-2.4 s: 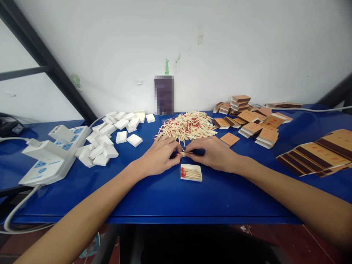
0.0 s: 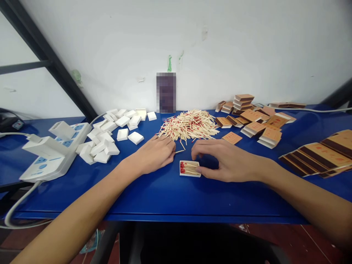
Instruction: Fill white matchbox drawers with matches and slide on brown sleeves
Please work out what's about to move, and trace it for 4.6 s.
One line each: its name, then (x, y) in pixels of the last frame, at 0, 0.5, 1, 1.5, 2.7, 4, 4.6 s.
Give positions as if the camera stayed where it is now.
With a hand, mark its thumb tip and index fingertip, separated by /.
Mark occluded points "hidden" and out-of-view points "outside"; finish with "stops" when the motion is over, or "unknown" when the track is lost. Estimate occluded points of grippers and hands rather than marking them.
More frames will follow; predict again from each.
left hand: (174, 154)/(170, 155) (173, 153)/(170, 155) (180, 158)/(177, 161) (184, 170)/(184, 164) (182, 167)/(186, 162) (187, 172)/(185, 161) (187, 174)/(188, 162)
right hand: (195, 169)/(197, 166) (195, 173)/(197, 168) (195, 171)/(195, 167) (195, 171)/(198, 164) (194, 172)/(194, 167) (197, 162)/(196, 163) (199, 162)/(198, 165)

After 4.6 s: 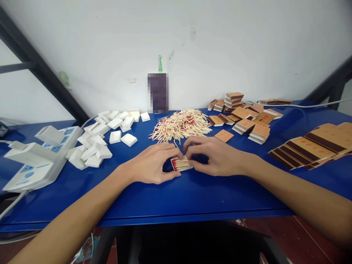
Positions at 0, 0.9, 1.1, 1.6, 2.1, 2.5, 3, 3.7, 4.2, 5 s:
left hand: (181, 174)/(181, 162) (170, 150)/(177, 144) (169, 151)/(179, 147) (167, 152)/(177, 150) (170, 154)/(179, 154) (169, 149)/(177, 147) (167, 148)/(173, 151) (171, 150)/(178, 148) (169, 150)/(182, 143) (171, 149)/(177, 147)
right hand: (192, 162)/(191, 164) (194, 144)/(185, 141) (192, 144)/(185, 144) (191, 147)/(180, 147) (190, 148)/(184, 150) (191, 148)/(185, 152) (193, 146)/(186, 150) (196, 149)/(187, 150) (193, 146)/(184, 145) (187, 144)/(188, 147)

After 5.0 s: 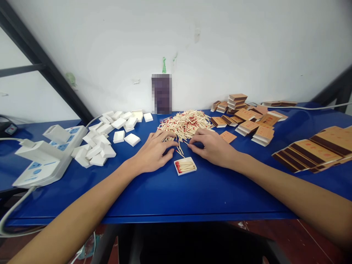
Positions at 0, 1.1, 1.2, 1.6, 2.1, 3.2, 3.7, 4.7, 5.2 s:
small bunch of matches: (182, 149) (181, 151) (181, 151) (183, 150) (183, 150) (187, 149) (190, 150) (188, 146) (190, 140)
left hand: (173, 149)/(180, 147) (179, 151)/(179, 148) (179, 151)/(178, 150) (180, 151)/(177, 152) (177, 152)/(176, 154) (185, 162)/(180, 166) (190, 162)/(186, 163) (186, 171)/(195, 161) (185, 171)/(192, 160)
right hand: (189, 145)/(191, 148) (182, 151)/(183, 154) (182, 151)/(185, 154) (186, 148)/(188, 152) (189, 149)/(190, 152) (196, 151)/(196, 152) (193, 151)/(196, 152) (195, 147)/(197, 149) (191, 139)/(197, 145)

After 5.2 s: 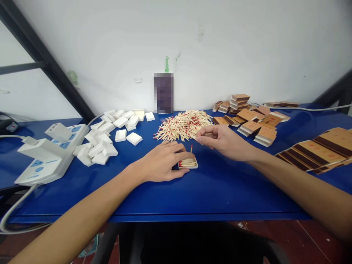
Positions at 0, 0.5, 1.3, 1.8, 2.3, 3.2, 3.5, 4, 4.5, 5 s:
brown matchbox sleeve: (231, 137) (231, 137) (231, 137) (231, 137) (227, 139) (207, 159) (206, 158) (205, 159) (205, 159) (202, 158)
small bunch of matches: (193, 139) (184, 153) (187, 157) hidden hidden hidden hidden hidden hidden hidden
left hand: (188, 170)/(195, 159) (175, 138)/(175, 143) (188, 148)/(200, 144) (184, 155)/(189, 156) (189, 168)/(184, 158) (184, 163)/(187, 154) (184, 163)/(186, 146) (184, 167)/(182, 156) (185, 167)/(184, 156) (185, 165)/(188, 153)
right hand: (194, 139)/(200, 145) (189, 154)/(193, 157) (196, 161)/(199, 164) (193, 155)/(194, 157) (221, 138)/(220, 138) (205, 166)/(209, 160) (205, 165)/(206, 158) (203, 166)/(201, 156) (203, 167)/(201, 157) (199, 167)/(195, 155)

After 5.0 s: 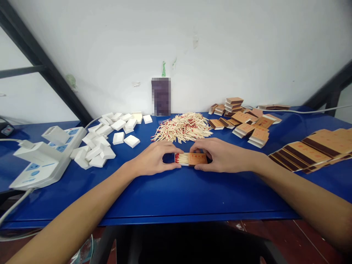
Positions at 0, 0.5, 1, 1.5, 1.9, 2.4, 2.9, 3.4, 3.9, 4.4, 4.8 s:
white matchbox drawer: (183, 158) (176, 167) (187, 165) hidden hidden hidden hidden hidden hidden hidden hidden
brown matchbox sleeve: (198, 159) (186, 165) (203, 164) (315, 146) hidden hidden hidden hidden hidden hidden hidden
small bunch of matches: hidden hidden hidden hidden hidden hidden hidden hidden (187, 144) (180, 150) (177, 149)
left hand: (182, 167)/(185, 155) (185, 182)/(184, 151) (185, 172)/(173, 166) (178, 163)/(162, 168) (149, 123)/(135, 136) (145, 137)/(141, 138) (167, 152)/(151, 161) (193, 189)/(184, 191) (174, 153)/(184, 155) (169, 150)/(171, 152) (177, 157)/(180, 149)
right hand: (195, 168)/(192, 157) (186, 176)/(178, 164) (202, 173)/(195, 162) (306, 152)/(303, 145) (239, 139)/(238, 131) (224, 144)/(223, 137) (209, 138)/(207, 138) (192, 140)/(188, 138) (191, 142)/(186, 145) (183, 152)/(182, 152) (180, 152)/(181, 149)

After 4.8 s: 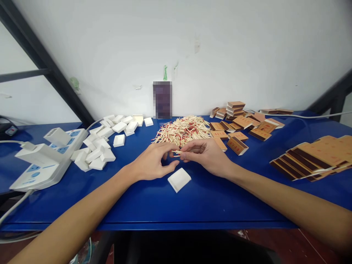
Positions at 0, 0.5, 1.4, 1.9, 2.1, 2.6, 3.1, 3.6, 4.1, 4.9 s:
small bunch of matches: (178, 153) (180, 157) (180, 161) (179, 160) (179, 159) (182, 158) (181, 157) (183, 159) (182, 162) (182, 164)
left hand: (177, 161)/(181, 153) (175, 158)/(175, 161) (178, 169)/(180, 161) (172, 169)/(173, 164) (172, 168)/(174, 162) (169, 166)/(175, 160) (169, 160)/(178, 158) (169, 160)/(177, 158) (171, 165)/(180, 163) (172, 167)/(172, 167)
right hand: (180, 157)/(181, 153) (183, 157)/(179, 158) (187, 163)/(190, 164) (187, 166)/(190, 170) (186, 160)/(186, 165) (187, 161)/(194, 165) (192, 159)/(183, 164) (189, 160)/(188, 163) (184, 160)/(185, 161) (189, 164)/(190, 166)

